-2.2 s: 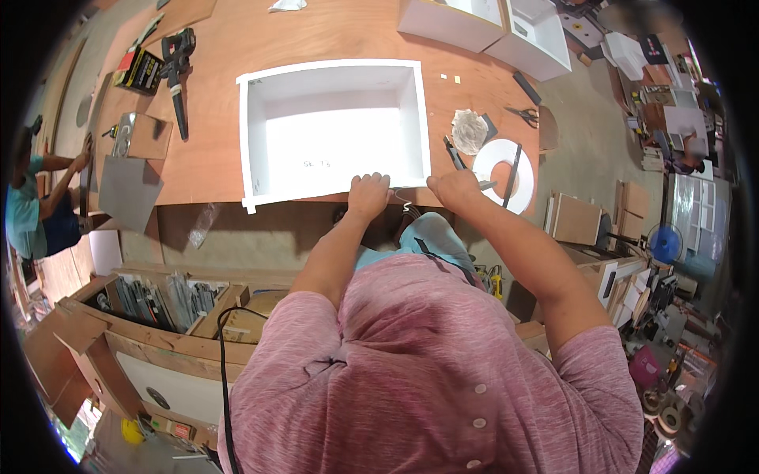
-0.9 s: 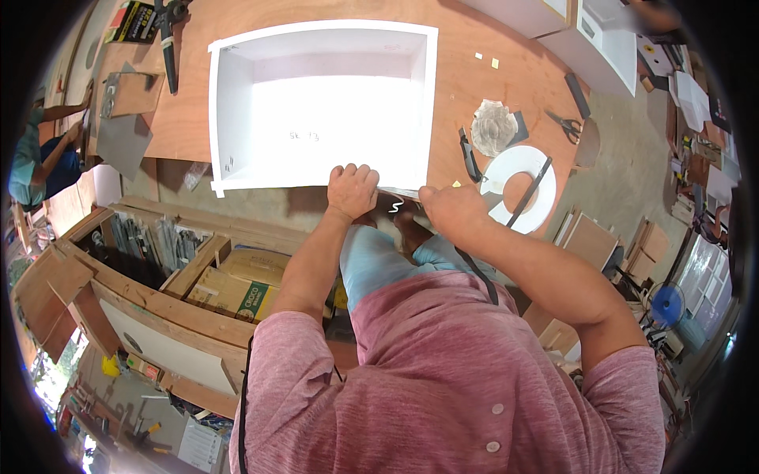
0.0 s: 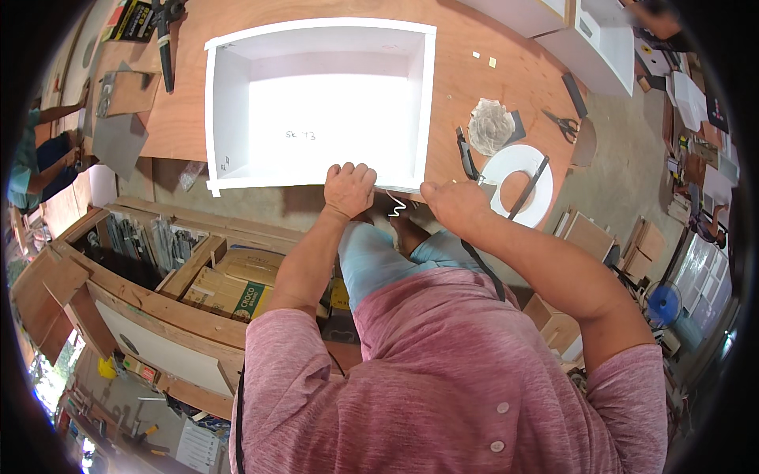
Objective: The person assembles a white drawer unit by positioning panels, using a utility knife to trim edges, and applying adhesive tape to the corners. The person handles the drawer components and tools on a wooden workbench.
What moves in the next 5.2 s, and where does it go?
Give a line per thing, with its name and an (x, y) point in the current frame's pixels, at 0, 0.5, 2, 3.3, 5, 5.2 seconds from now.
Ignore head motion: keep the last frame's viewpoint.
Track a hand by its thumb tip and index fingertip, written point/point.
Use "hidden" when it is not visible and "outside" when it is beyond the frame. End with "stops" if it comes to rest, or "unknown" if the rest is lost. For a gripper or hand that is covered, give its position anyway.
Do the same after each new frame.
white drawer box: (319, 107) (318, 108) (318, 107) (318, 106) (308, 95) (308, 95)
metal try square: (419, 193) (422, 193) (418, 194) (420, 193) (479, 218) (459, 212)
left hand: (371, 187)/(368, 180) (369, 188)/(367, 181) (403, 181)/(399, 174) (383, 186)/(383, 177) outside outside
right hand: (439, 202)/(440, 197) (442, 201)/(444, 194) (431, 211)/(437, 198) (437, 201)/(440, 195) (504, 237)/(500, 229) (487, 228)/(484, 220)

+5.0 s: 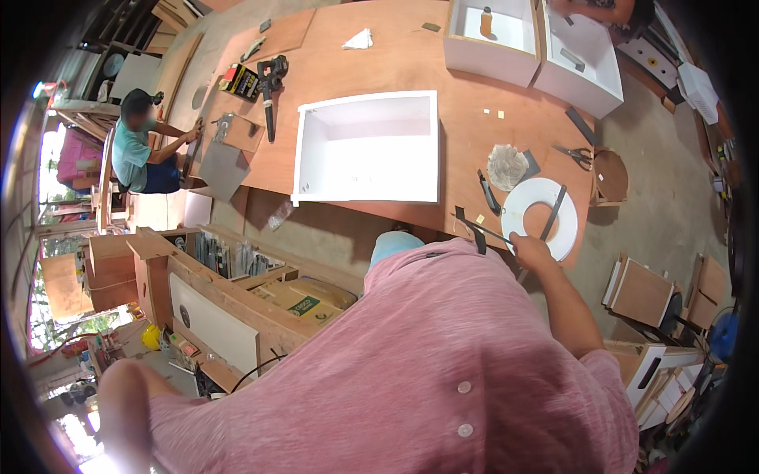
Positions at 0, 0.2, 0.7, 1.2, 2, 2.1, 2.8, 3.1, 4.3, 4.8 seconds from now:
metal try square: (495, 235) (475, 227) (427, 216) (410, 206) (406, 202) (408, 202) (423, 207) (425, 208) (426, 212) (443, 229)
left hand: (260, 415)/(276, 405) (245, 424)/(259, 416) (336, 172)/(336, 154) (389, 215)/(387, 198) (395, 214)/(391, 204) (396, 214)/(390, 204) (395, 214)/(388, 205) (394, 214)/(388, 205) (393, 213)/(387, 206) (395, 219)/(392, 199)
right hand: (519, 249)/(516, 245) (499, 240)/(498, 235) (447, 232)/(449, 229) (421, 212)/(425, 208) (415, 210)/(419, 207) (419, 209)/(423, 206) (438, 212)/(440, 209) (442, 212)/(443, 210) (442, 214)/(443, 212) (469, 238)/(468, 233)

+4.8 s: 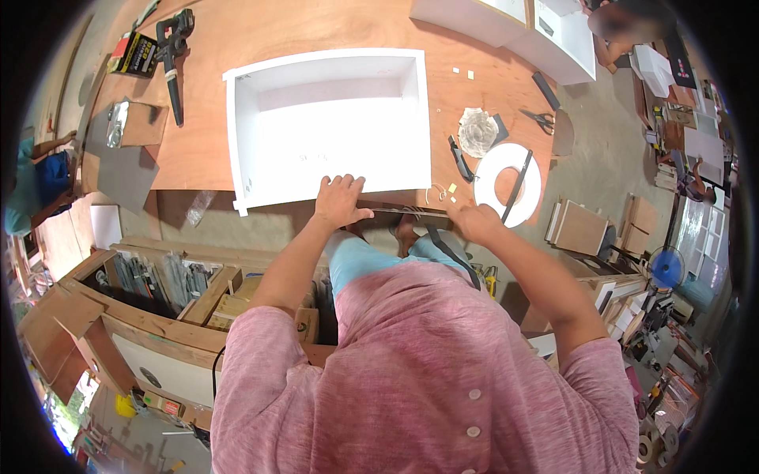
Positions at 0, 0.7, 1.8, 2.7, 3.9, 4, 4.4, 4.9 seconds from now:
white drawer box: (328, 128) (336, 127) (638, 322) (332, 124) (337, 129) (336, 127) (331, 121) (330, 114)
metal try square: (429, 213) (498, 233) (475, 181) (477, 197) (437, 135) (436, 118) (446, 78) (468, 248)
left hand: (370, 207)/(361, 182) (419, 188)/(401, 182) outside (247, 147)/(216, 140) (250, 117)/(243, 111) (248, 131)/(240, 126) (265, 172)/(253, 171) (282, 178)/(260, 175)
right hand: (462, 222)/(459, 216) (513, 256)/(515, 251) (490, 205)/(491, 201) (452, 211)/(449, 211) (408, 156)/(413, 153) (414, 139)/(418, 137) (435, 99)/(438, 101) (458, 253)/(465, 248)

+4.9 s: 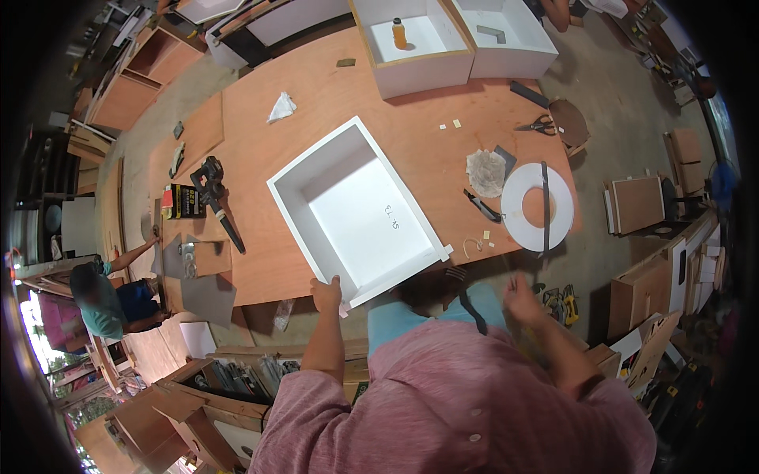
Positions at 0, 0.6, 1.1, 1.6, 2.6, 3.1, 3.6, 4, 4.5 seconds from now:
metal try square: (512, 284) (490, 318) (486, 328) (521, 335) (493, 351) (490, 346) (488, 353) (537, 289) (414, 177)
left hand: (336, 278)/(318, 280) (382, 333)/(373, 330) (361, 332)/(362, 333) (373, 281)/(369, 280) (363, 339)/(368, 334) (360, 345)/(358, 347) (354, 323)/(350, 324) (359, 190)/(358, 173) (382, 181)/(398, 151)
right hand: (504, 292)/(510, 286) (487, 342)/(487, 334) (479, 358)/(478, 351) (521, 382)/(515, 363) (490, 381)/(495, 368) (482, 368)/(480, 370) (493, 391)/(489, 390) (533, 357)/(528, 336) (426, 199)/(427, 197)

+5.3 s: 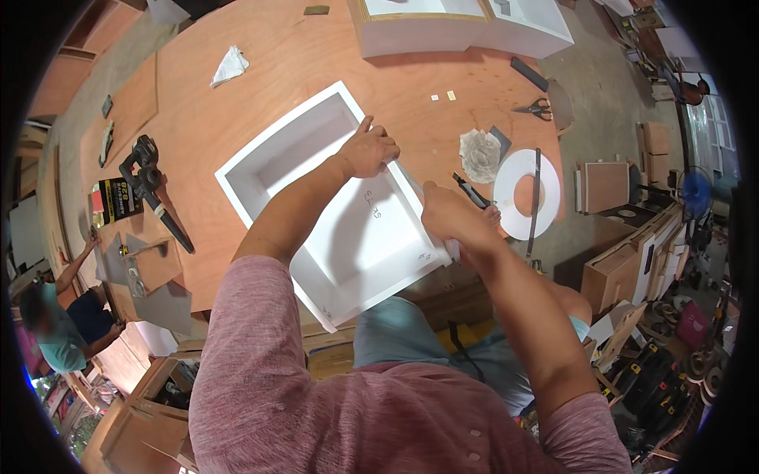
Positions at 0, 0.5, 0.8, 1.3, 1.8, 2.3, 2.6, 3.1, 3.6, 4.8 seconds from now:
metal try square: (415, 186) (415, 183) (414, 182) (414, 185) (451, 170) (445, 174) (461, 166) (455, 186) (423, 188) (418, 192)
left hand: (382, 170)/(390, 160) (387, 174)/(392, 162) (389, 174)/(390, 162) (385, 174)/(389, 163) (381, 177)/(400, 150) (412, 171)/(430, 157) (429, 162)/(436, 156) (413, 149)/(418, 148) (387, 177)/(398, 164) (398, 185)/(394, 169)
right hand: (433, 209)/(432, 202) (439, 216)/(436, 196) (439, 217)/(436, 196) (433, 213)/(433, 199) (476, 203)/(475, 192) (471, 194)/(472, 182) (487, 190)/(485, 171) (478, 168)/(468, 164) (428, 167)/(431, 187) (424, 173)/(422, 186)

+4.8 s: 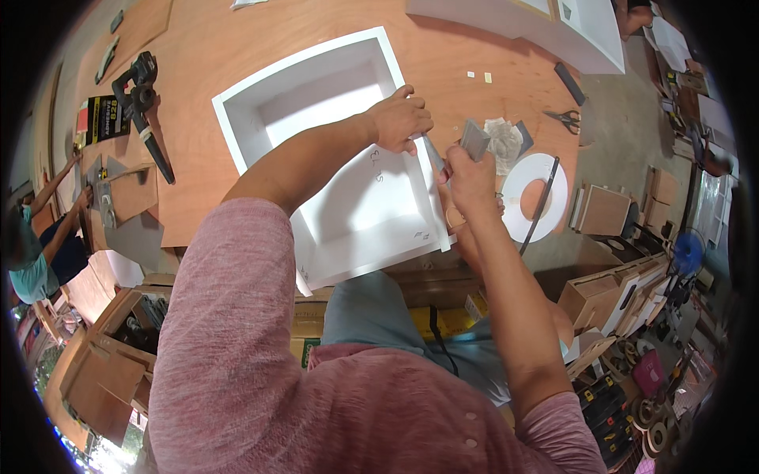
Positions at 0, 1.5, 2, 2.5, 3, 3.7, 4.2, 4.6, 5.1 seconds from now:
metal try square: (439, 167) (434, 175) (448, 182) (444, 187) (444, 194) (443, 195) (449, 208) stops
left hand: (412, 153)/(413, 134) (408, 147)/(407, 129) (407, 161)/(420, 137) (413, 167)/(418, 147) (415, 169)/(416, 149) (414, 168)/(416, 144) (418, 189)/(430, 165) (421, 189)/(425, 168) (421, 188)/(424, 169)
right hand: (452, 148)/(444, 162) (447, 173)/(441, 181) (463, 183)/(454, 188) (445, 206)/(449, 208) (457, 199)/(450, 206) (456, 203)/(449, 207) (466, 216)/(461, 223) (461, 214)/(454, 219) (461, 219)/(456, 228)

